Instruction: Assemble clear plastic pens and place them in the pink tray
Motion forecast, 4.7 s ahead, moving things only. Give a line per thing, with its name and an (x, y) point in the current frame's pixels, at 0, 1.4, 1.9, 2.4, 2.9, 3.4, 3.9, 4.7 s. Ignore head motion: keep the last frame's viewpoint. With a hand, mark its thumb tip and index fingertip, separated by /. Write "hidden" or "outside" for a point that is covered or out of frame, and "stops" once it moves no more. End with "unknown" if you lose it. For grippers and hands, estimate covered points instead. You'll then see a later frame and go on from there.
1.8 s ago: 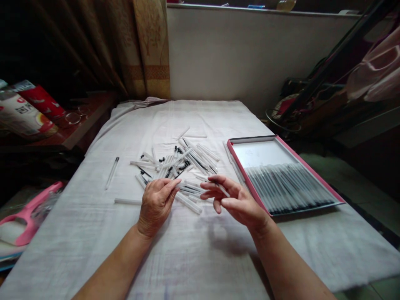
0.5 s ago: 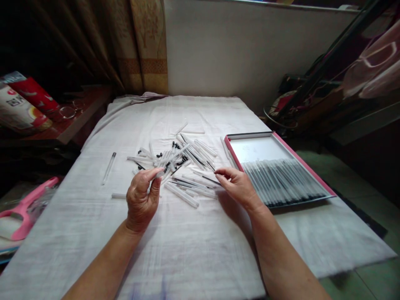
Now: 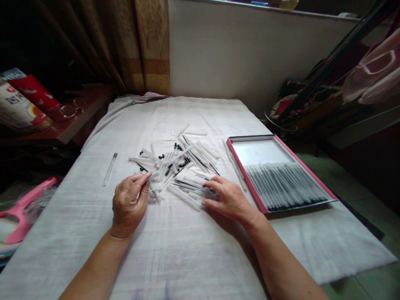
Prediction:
clear pen barrel: (149, 177) (154, 180) (156, 180) (165, 180) (166, 182) (160, 181) (163, 181) (168, 182)
small black pen plug: hidden hidden (188, 157) (177, 255) hidden hidden hidden hidden
small black pen plug: hidden hidden hidden hidden hidden hidden (184, 160) (188, 179)
left hand: (148, 183)/(153, 173) (152, 185)/(158, 176) (153, 186)/(160, 177) (162, 189)/(168, 180) (163, 188)/(168, 180) (159, 186)/(164, 177) (162, 187)/(167, 179) (165, 189)/(170, 182)
right hand: (205, 200)/(203, 187) (190, 160)/(189, 159) (190, 160)/(189, 160) (191, 180)/(191, 179) (191, 182)/(188, 180) (192, 166)/(187, 164) (182, 167)/(183, 165) (186, 183)/(185, 176)

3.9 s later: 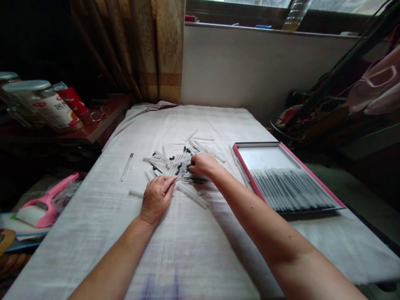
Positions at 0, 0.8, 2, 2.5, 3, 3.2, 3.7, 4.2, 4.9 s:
clear pen barrel: (174, 179) (179, 180) (183, 183) stops
small black pen plug: (193, 162) (197, 178) (193, 182) (192, 183) stops
left hand: (173, 184)/(177, 177) (176, 186)/(180, 180) (178, 189)/(186, 180) stops
right hand: (191, 167)/(192, 167) (196, 181)/(194, 175) (193, 183)/(191, 182) (193, 183)/(191, 185) (194, 186)/(191, 183) (193, 184)/(193, 188) (193, 186)/(192, 186) (193, 187)/(191, 184) (192, 186)/(191, 188)

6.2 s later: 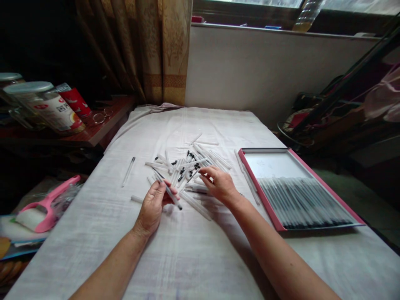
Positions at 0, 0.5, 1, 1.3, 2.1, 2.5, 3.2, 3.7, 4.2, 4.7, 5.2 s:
clear pen barrel: (168, 190) (172, 192) (187, 196) (188, 199) (190, 202) (194, 197) (274, 176) (313, 195) hidden hidden hidden
small black pen plug: (180, 208) hidden hidden hidden hidden hidden (263, 193) hidden hidden hidden hidden
clear pen cap: hidden (199, 167) (206, 190) (204, 192) (197, 200) (201, 194) (286, 158) hidden hidden hidden hidden
left hand: (167, 183)/(171, 186) (177, 191)/(181, 187) (185, 202)/(191, 194) (187, 205)/(192, 196) (187, 208)/(194, 199) (192, 204)/(198, 195) (186, 201)/(191, 191) (184, 200)/(190, 191) (176, 193)/(179, 186) (174, 191)/(177, 190) (179, 193)/(181, 187)
right hand: (200, 176)/(197, 176) (199, 174)/(198, 172) (206, 193)/(204, 189) (203, 195)/(200, 192) (198, 202)/(195, 200) (198, 197)/(200, 193) (280, 157)/(274, 156) (301, 185)/(302, 182) (268, 167)/(264, 166) (224, 164)/(225, 163) (206, 185)/(204, 184)

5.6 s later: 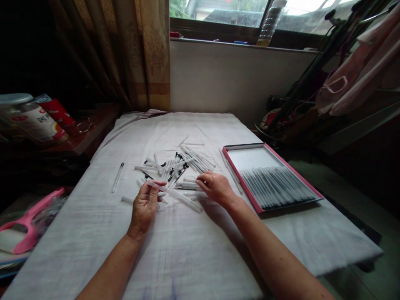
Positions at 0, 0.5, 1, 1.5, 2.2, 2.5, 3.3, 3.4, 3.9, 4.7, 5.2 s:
clear pen barrel: (159, 187) (168, 188) (181, 194) (181, 195) (163, 180) (148, 179) (148, 181) (150, 182) (151, 180) (160, 185) (168, 188)
black ink refill: hidden (216, 172) (210, 167) (198, 177) hidden hidden hidden hidden hidden hidden hidden
small black pen plug: hidden hidden hidden hidden hidden hidden hidden hidden hidden (182, 167) (187, 175)
left hand: (158, 185)/(162, 185) (171, 194)/(173, 188) (180, 201)/(185, 194) (180, 200)/(185, 193) (166, 192)/(168, 184) (152, 185)/(153, 179) (151, 184)/(152, 179) (153, 184)/(154, 180) (154, 185)/(155, 180) (161, 189)/(161, 184) (167, 193)/(171, 186)
right hand: (197, 182)/(197, 183) (221, 177)/(219, 178) (201, 173)/(201, 171) (191, 185)/(190, 183) (192, 182)/(183, 176) (193, 173)/(190, 168) (199, 169)/(197, 170) (204, 162)/(202, 165) (193, 172)/(190, 174) (182, 168)/(183, 169) (187, 176)/(183, 173)

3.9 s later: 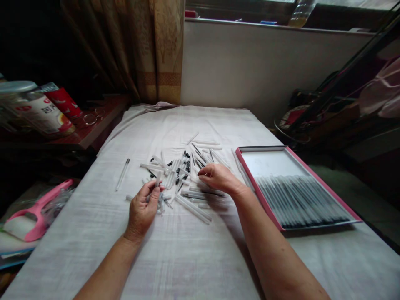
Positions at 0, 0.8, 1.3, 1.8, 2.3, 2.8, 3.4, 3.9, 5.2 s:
clear pen barrel: (156, 182) (166, 188) (175, 192) (183, 196) (186, 195) (185, 195) (185, 196) stops
small black pen plug: hidden (190, 168) (196, 180) (194, 191) (195, 193) (195, 194) stops
left hand: (159, 188)/(160, 182) (166, 193)/(167, 186) (173, 198)/(177, 190) (178, 203)/(184, 194) (179, 205)/(187, 196) (178, 205)/(185, 197) (179, 205)/(185, 196) (179, 205)/(186, 196) (177, 202)/(182, 194)
right hand: (202, 175)/(199, 177) (190, 169)/(191, 170) (196, 182)/(192, 177) (195, 193)/(191, 190) (196, 195)/(194, 200) (197, 197)/(194, 193) (198, 197)/(195, 197) (197, 196)/(196, 199) (194, 193)/(197, 203)

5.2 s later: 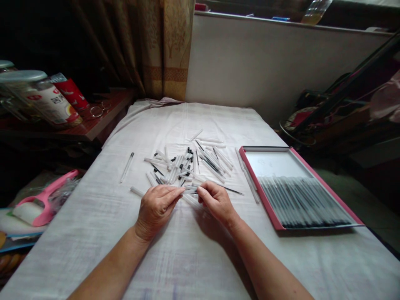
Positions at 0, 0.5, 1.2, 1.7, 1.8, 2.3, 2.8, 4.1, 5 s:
clear pen barrel: (186, 191) (165, 179) (168, 173) (181, 189) (181, 190) (186, 194) (188, 195) hidden hidden
small black pen plug: (197, 192) (169, 187) hidden hidden hidden hidden hidden hidden hidden
clear pen cap: hidden hidden (193, 171) (200, 183) (198, 185) (196, 191) (197, 192) hidden hidden
left hand: (180, 196)/(185, 189) (162, 185)/(166, 175) (164, 185)/(167, 173) (179, 197)/(184, 188) (179, 197)/(184, 189) (182, 201)/(188, 193) (182, 202)/(190, 193) (181, 197)/(186, 187) (170, 188)/(175, 182)
right hand: (197, 188)/(199, 198) (189, 178)/(188, 182) (191, 172)/(191, 170) (202, 184)/(200, 182) (201, 185)/(198, 183) (199, 189)/(196, 189) (197, 189)/(194, 190) (269, 174)/(265, 172) (221, 179)/(223, 180)

